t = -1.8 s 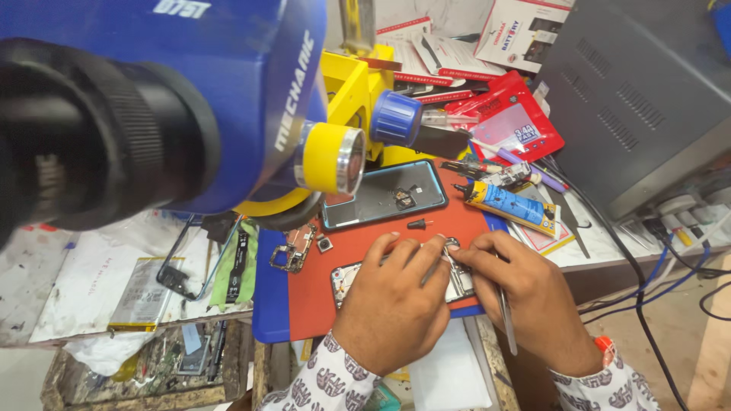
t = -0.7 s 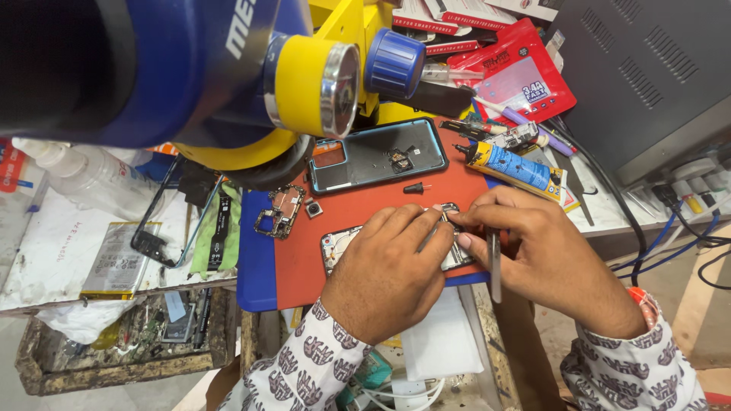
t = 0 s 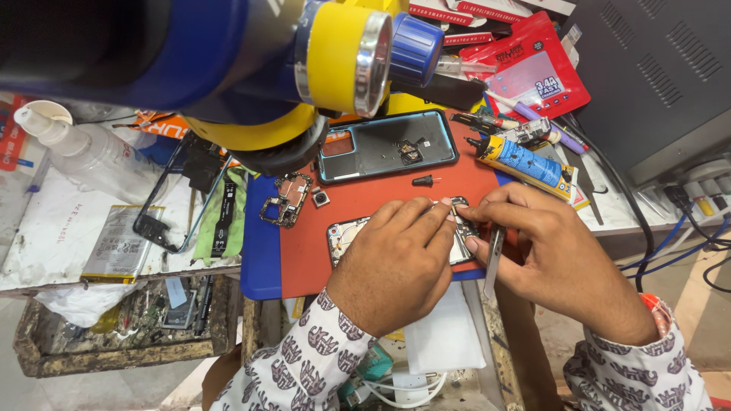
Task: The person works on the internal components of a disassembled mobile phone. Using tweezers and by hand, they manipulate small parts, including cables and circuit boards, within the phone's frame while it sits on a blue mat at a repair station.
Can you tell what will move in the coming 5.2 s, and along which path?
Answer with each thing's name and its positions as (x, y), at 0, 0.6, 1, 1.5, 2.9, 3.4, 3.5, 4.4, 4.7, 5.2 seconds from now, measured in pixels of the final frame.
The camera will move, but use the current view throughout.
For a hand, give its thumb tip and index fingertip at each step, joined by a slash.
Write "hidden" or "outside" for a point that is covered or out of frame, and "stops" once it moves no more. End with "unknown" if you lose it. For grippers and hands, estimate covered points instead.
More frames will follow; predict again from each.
left hand: (445, 263)/(446, 217) (435, 285)/(442, 239) (440, 289)/(446, 241) (434, 284)/(445, 237) (433, 279)/(452, 228) (435, 275)/(447, 234) (435, 275)/(447, 234) (425, 278)/(443, 235) (427, 280)/(447, 237) (432, 282)/(448, 240)
right hand: (469, 245)/(468, 217) (467, 251)/(463, 220) (466, 251)/(462, 219) (472, 252)/(464, 218) (474, 252)/(468, 221) (478, 252)/(466, 218) (476, 253)/(468, 220) (481, 253)/(464, 216) stops

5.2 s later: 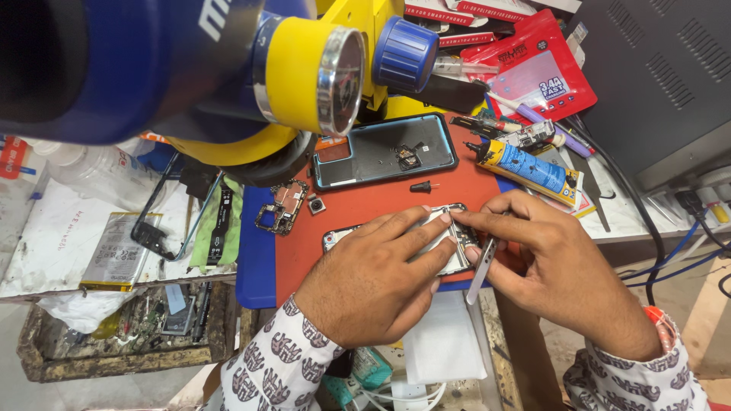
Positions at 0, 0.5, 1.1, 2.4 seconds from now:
left hand: (429, 286)/(445, 244) (434, 297)/(447, 243) (435, 294)/(450, 245) (439, 298)/(457, 243)

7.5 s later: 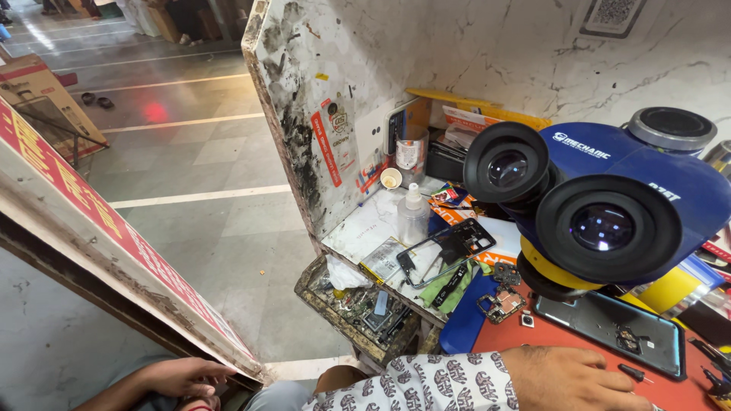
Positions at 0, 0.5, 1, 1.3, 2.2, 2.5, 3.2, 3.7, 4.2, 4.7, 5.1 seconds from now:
left hand: (217, 396)/(239, 369) (219, 388)/(241, 369) (442, 407)/(463, 381) outside outside outside outside outside outside outside outside

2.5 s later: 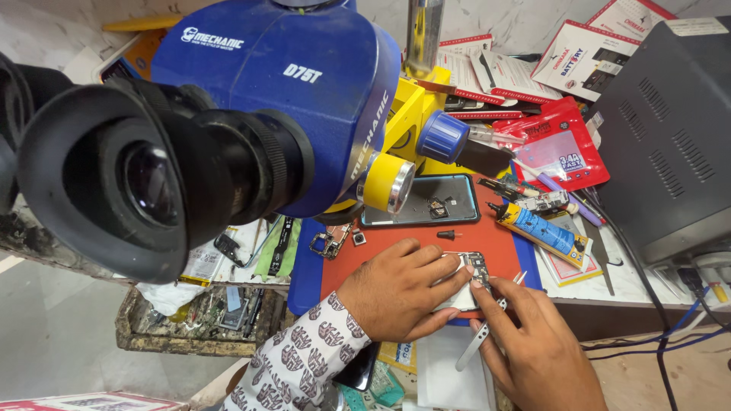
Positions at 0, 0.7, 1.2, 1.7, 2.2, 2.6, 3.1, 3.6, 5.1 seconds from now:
metal tweezers: (488, 325) (485, 328) (489, 329) (484, 327) (543, 325) (508, 298) (512, 295) (520, 297) (552, 259)
left hand: (451, 319)/(465, 270) (451, 316)/(467, 271) (451, 318)/(468, 270) (453, 321)/(464, 272) (451, 320)/(467, 275) (451, 320)/(462, 276) (450, 322)/(461, 277) (450, 324)/(465, 277) (444, 269)/(451, 258)
right hand: (483, 338)/(477, 285) (484, 339)/(477, 287) (484, 336)/(483, 284) (484, 338)/(480, 286) (510, 284)/(505, 267) (485, 281)/(468, 263) (487, 275)/(469, 261) (491, 269)/(480, 253) (509, 262)/(525, 250)

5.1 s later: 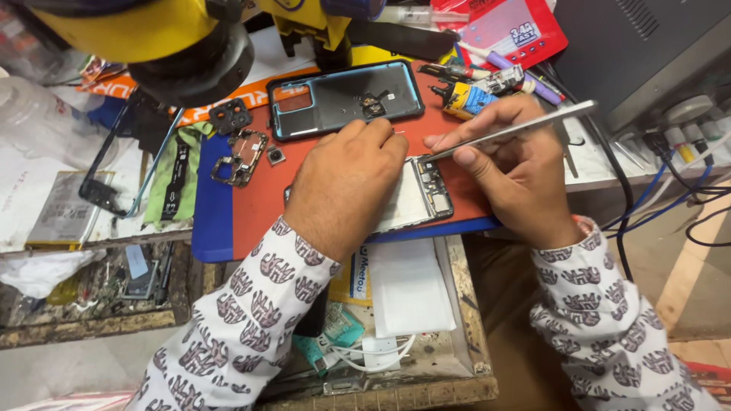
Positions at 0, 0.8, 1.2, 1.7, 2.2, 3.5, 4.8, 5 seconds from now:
metal tweezers: (512, 131) (476, 143) (490, 131) (488, 131) (484, 131) (489, 126) stops
left hand: (384, 170)/(391, 155) (379, 178)/(389, 160) (378, 178)/(387, 167) (385, 178)/(384, 174) (385, 180)/(386, 174) (387, 178)/(391, 170) stops
right hand: (461, 147)/(479, 126) (436, 153)/(467, 137) (441, 146)/(476, 128) stops

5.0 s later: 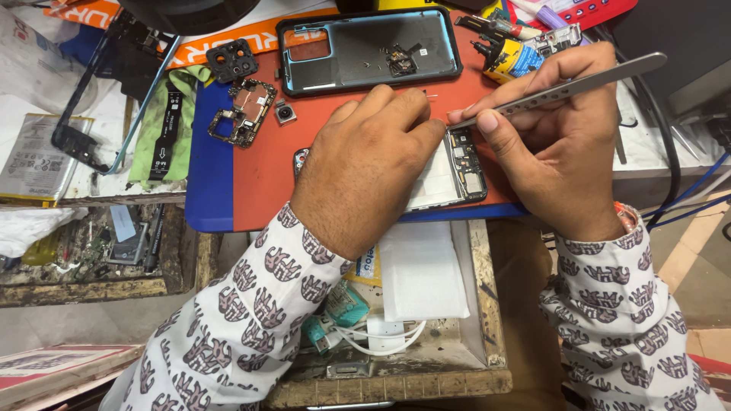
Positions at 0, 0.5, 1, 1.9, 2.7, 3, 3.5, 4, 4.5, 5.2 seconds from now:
metal tweezers: (556, 92) (558, 91) (557, 91) (559, 90) (560, 89) (557, 90) (561, 88) (593, 95) (511, 191) (502, 217)
left hand: (422, 148)/(429, 136) (421, 152)/(432, 139) (425, 154)/(430, 147) (421, 162)/(415, 149) (420, 165)/(417, 151) (420, 163)/(417, 149) (422, 161)/(422, 147) (442, 205)/(428, 149) (440, 215)/(428, 144) (431, 216)/(437, 152)
right hand: (489, 106)/(534, 94) (491, 106)/(534, 92) (490, 103)/(535, 95) (493, 105)/(536, 92) (492, 104)/(537, 87) (490, 103)/(533, 92) (492, 104)/(537, 90) (506, 102)/(537, 86) (482, 169)/(466, 137) (501, 206)/(460, 156)

